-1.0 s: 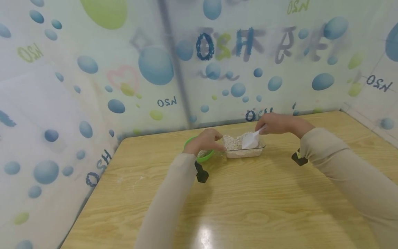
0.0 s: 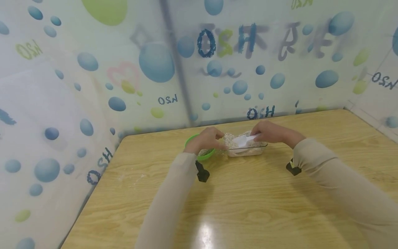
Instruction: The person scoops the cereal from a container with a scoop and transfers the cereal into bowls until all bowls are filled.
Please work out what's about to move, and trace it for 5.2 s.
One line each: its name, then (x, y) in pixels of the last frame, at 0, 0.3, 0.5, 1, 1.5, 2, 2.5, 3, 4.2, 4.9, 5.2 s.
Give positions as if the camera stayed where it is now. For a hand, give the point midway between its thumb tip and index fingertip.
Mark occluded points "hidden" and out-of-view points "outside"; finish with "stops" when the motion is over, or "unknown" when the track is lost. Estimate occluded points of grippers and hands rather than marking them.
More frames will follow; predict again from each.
white plastic scoop: (243, 141) (242, 141) (242, 141) (245, 137) (249, 132) (247, 128) (235, 129) (222, 132) (216, 135) (203, 137) (204, 135)
left hand: (218, 142) (218, 142) (218, 142) (221, 146) (223, 142) (217, 137) (201, 137) (189, 142) (188, 147) stops
right hand: (249, 139) (249, 138) (250, 137) (254, 134) (260, 130) (259, 127) (248, 126) (235, 128) (224, 128) (210, 130) (210, 128)

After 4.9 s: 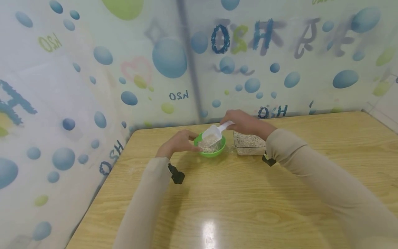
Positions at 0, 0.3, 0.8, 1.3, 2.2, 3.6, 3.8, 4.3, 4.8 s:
white plastic scoop: (214, 134) (214, 132) (220, 129) (229, 122) (264, 126) (266, 130) (265, 131) (259, 135) (250, 137)
left hand: (199, 145) (199, 145) (198, 144) (202, 139) (233, 138) (234, 139) (234, 139) (233, 143) (233, 143)
right hand: (221, 128) (221, 126) (225, 124) (238, 118) (270, 119) (268, 122) (269, 123) (264, 129) (258, 132)

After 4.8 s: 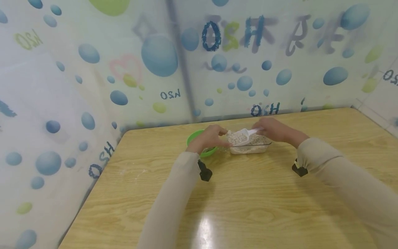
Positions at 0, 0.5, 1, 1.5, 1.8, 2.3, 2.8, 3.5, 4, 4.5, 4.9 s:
white plastic scoop: (243, 136) (245, 134) (249, 130) (244, 127) (234, 126) (222, 128) (219, 132) (219, 130) (210, 130) (208, 130) (215, 129)
left hand: (226, 143) (228, 138) (227, 138) (218, 136) (207, 134) (191, 139) (190, 143) stops
right hand: (251, 131) (257, 128) (261, 126) (257, 122) (248, 122) (235, 124) (230, 125) (226, 123) (217, 124) (213, 124) (220, 123)

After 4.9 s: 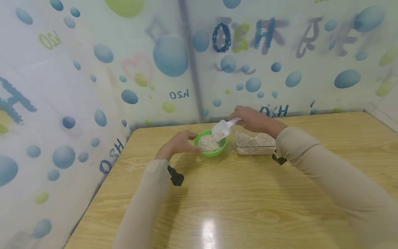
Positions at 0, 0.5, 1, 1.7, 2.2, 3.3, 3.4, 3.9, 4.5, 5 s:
white plastic scoop: (223, 129) (225, 130) (228, 124) (254, 123) (267, 133) (261, 139) (260, 139) (255, 136) (250, 136) (251, 136)
left hand: (197, 143) (197, 143) (198, 142) (220, 135) (234, 138) (235, 143) (235, 144) (230, 141) (230, 141) (236, 141)
right hand: (229, 124) (231, 124) (236, 120) (263, 118) (273, 125) (266, 134) (265, 134) (261, 132) stops

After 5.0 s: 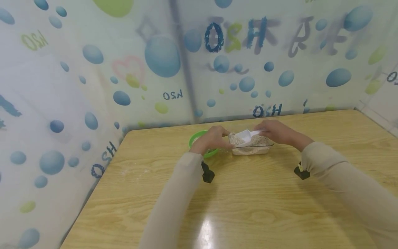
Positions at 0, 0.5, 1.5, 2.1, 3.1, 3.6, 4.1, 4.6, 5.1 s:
white plastic scoop: (245, 136) (248, 133) (247, 126) (227, 129) (218, 136) (214, 137) (218, 134) (215, 129) (212, 127)
left hand: (230, 141) (230, 140) (215, 135) (196, 138) (192, 144) stops
right hand: (254, 131) (259, 129) (259, 123) (240, 125) (226, 129) (222, 130) (225, 124) (222, 121) (220, 120)

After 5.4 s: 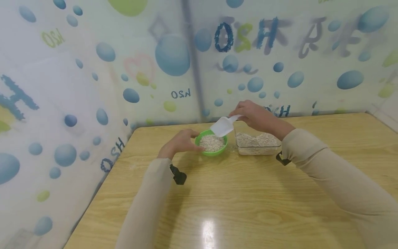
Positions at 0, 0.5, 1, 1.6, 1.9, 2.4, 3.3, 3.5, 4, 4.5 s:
white plastic scoop: (224, 126) (243, 123) (263, 131) (264, 133) (257, 133) (249, 133) (253, 139) (253, 139) (253, 137) (256, 136)
left hand: (199, 141) (213, 136) (234, 136) (238, 141) (237, 144) stops
right hand: (232, 119) (253, 116) (270, 123) (267, 124) (263, 125) (257, 125) (262, 133) (263, 134) (264, 134) (268, 132)

